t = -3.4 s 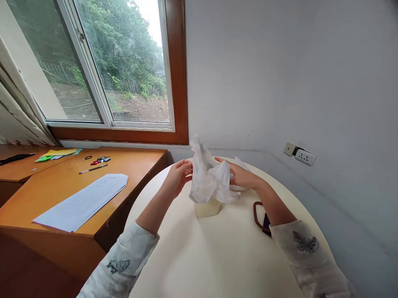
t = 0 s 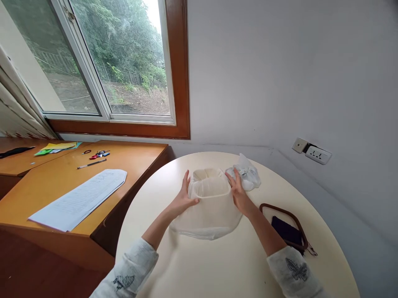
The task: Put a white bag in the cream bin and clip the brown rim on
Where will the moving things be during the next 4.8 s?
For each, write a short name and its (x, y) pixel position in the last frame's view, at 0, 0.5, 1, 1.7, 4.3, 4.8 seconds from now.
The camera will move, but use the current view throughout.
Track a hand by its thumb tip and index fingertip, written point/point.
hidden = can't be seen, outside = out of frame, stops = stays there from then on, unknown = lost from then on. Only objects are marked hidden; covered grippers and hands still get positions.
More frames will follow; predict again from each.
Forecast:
translucent white plastic bag: (208, 205) (210, 207) (222, 232) (230, 244) (231, 241) (237, 247)
small cream bin: (210, 193) (211, 197) (223, 220) (228, 222) (235, 227) (235, 226)
right hand: (233, 184)/(235, 168) (213, 211)/(220, 182) (225, 242)/(225, 211) (235, 215)/(230, 224) (226, 236)/(214, 218) unknown

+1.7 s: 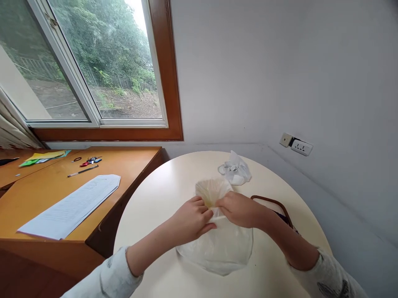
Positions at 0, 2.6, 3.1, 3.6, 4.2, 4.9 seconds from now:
translucent white plastic bag: (216, 228) (220, 228) (222, 231) (222, 230) (214, 215) (211, 212)
small cream bin: (215, 210) (221, 215) (222, 214) (222, 214) (215, 202) (212, 197)
brown square rim: (272, 214) (272, 214) (272, 214) (272, 214) (268, 212) (268, 184)
left hand: (217, 225)/(206, 223) (228, 242)/(218, 239) (228, 240)/(218, 238) (225, 234)/(215, 231) (218, 215)/(214, 192) (215, 223)/(221, 201)
right hand: (223, 205)/(219, 214) (219, 228)/(207, 213) unknown

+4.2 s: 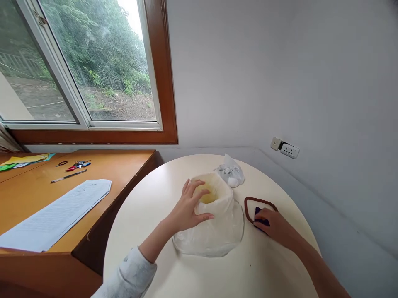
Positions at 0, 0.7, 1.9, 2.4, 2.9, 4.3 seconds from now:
brown square rim: (261, 213) (260, 186) (204, 195) (210, 182) (209, 182) (214, 191)
left hand: (214, 217)/(210, 195) (211, 225)/(217, 203) (189, 181)/(188, 169) (195, 185)/(195, 174) (196, 185)/(198, 177) (201, 192)/(203, 183)
right hand: (256, 220)/(256, 224) (264, 205)/(261, 202) (230, 207)/(218, 214) (225, 182)/(220, 172) (222, 184)/(218, 174) (234, 191)/(224, 178)

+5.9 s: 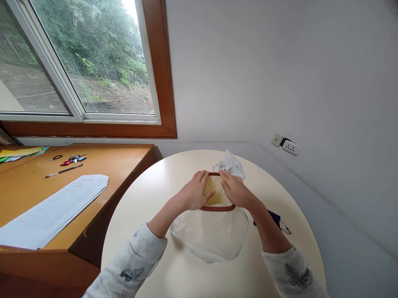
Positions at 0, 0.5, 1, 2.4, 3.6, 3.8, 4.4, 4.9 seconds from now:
translucent white plastic bag: (211, 221) (211, 221) (211, 221) (211, 221) (211, 221) (211, 221) (211, 221) (206, 240)
small cream bin: (215, 204) (215, 204) (215, 204) (215, 204) (215, 204) (215, 204) (215, 204) (207, 225)
brown square rim: (216, 191) (215, 195) (217, 184) (217, 194) (217, 193) (217, 194) (203, 201) (205, 207)
left hand: (215, 190)/(211, 174) (205, 175)/(209, 178) (199, 166)/(201, 170) (205, 216)/(209, 218) (205, 212)/(211, 213) (204, 214)/(210, 213) (170, 206)/(170, 194) (183, 217)/(184, 205)
right hand: (222, 180)/(217, 171) (221, 177)/(215, 178) (227, 167)/(225, 158) (208, 175)/(203, 177) (209, 175)/(204, 178) (210, 177)/(205, 180) (229, 184)/(229, 197) (225, 223)/(223, 227)

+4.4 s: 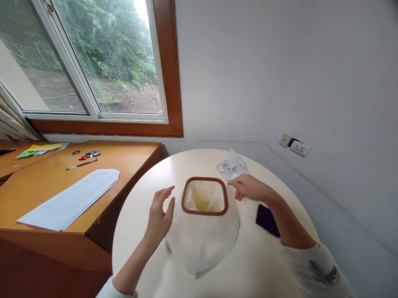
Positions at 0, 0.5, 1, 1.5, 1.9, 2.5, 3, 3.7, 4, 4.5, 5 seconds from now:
translucent white plastic bag: (203, 226) (205, 228) (237, 201) (250, 195) (252, 197) (255, 195) stops
small cream bin: (205, 210) (206, 215) (245, 194) (259, 189) (261, 192) (266, 191) stops
brown square rim: (205, 196) (207, 202) (250, 179) (264, 173) (267, 176) stops
left hand: (174, 198)/(175, 187) (186, 209)/(187, 199) (189, 215)/(190, 207) (191, 219)/(194, 212) (193, 220)/(196, 215) (194, 245)/(197, 214) (190, 259)/(196, 227) (188, 272)/(197, 225) (190, 269)/(199, 225) (189, 264)/(198, 225) (188, 266)/(196, 227)
right hand: (230, 181)/(231, 193) (225, 217)/(223, 220) (257, 196)/(260, 196) (269, 188)/(271, 187) (273, 192)/(276, 194) (243, 236)/(236, 217) unknown

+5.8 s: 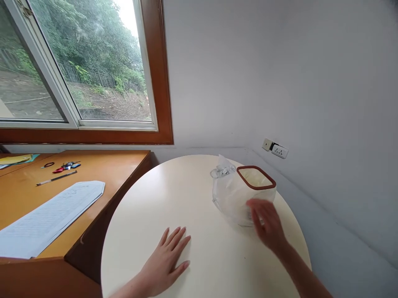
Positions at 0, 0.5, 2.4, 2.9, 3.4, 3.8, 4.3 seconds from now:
translucent white plastic bag: (244, 195) (243, 197) (244, 211) (251, 216) stops
small cream bin: (254, 190) (253, 192) (245, 202) (257, 208) stops
brown square rim: (256, 177) (255, 177) (242, 186) (242, 180) (187, 199) (156, 212) (160, 228)
left hand: (185, 263)/(192, 237) (181, 250)/(190, 246) (243, 216)/(222, 181) (220, 197)/(215, 182) (178, 207)/(179, 215) (151, 215)/(146, 219) (149, 228)/(145, 233)
right hand: (252, 213)/(245, 206) (262, 191)/(258, 189) (247, 199)/(246, 201) (246, 203)/(243, 204) (212, 226)/(204, 225) (257, 218)/(251, 213) (274, 205)/(273, 195)

